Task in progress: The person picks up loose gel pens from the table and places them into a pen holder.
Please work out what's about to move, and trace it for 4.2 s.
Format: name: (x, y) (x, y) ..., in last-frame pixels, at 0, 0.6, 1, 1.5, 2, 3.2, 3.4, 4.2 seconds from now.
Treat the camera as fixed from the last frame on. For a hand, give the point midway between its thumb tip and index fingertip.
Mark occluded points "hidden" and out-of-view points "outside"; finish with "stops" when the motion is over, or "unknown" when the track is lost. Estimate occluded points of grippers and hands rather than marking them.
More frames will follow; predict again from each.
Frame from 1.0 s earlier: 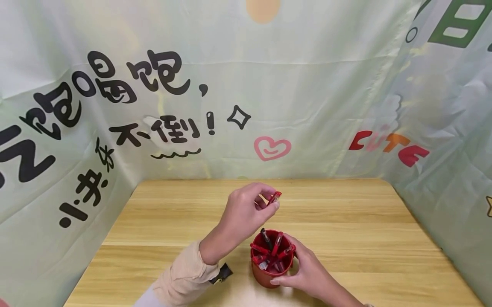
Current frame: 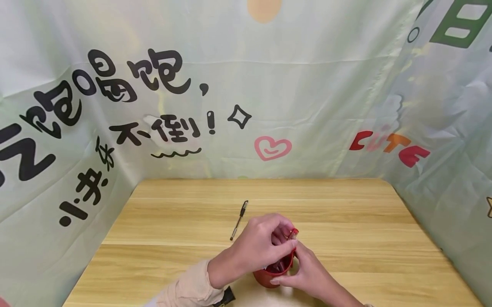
red gel pen: (287, 240) (289, 255) stops
left hand: (299, 239) (299, 257) (298, 259) (297, 260) (299, 257) (266, 199) (261, 197) (250, 200)

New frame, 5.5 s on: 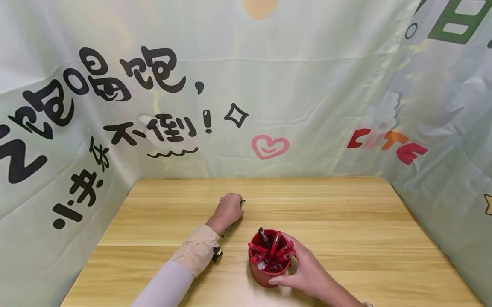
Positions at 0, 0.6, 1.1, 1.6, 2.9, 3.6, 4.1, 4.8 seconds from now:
black gel pen: (235, 218) (236, 213) (238, 209) (240, 206) (251, 203) (258, 204) (263, 207) (274, 221)
left hand: (243, 210) (241, 212) (244, 209) (250, 206) (263, 201) (269, 202) (277, 204) (290, 220)

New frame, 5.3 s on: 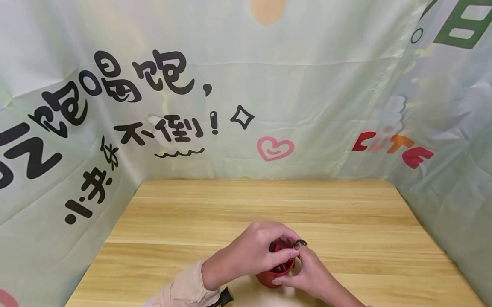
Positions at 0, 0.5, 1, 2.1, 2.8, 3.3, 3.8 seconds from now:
black gel pen: (288, 251) (287, 268) (285, 269) (280, 266) stops
left hand: (303, 250) (301, 270) (296, 271) (286, 263) (268, 247) (256, 245) (242, 246)
right hand: (278, 262) (278, 257) (280, 257) (279, 257) (277, 259) (278, 260) (293, 262)

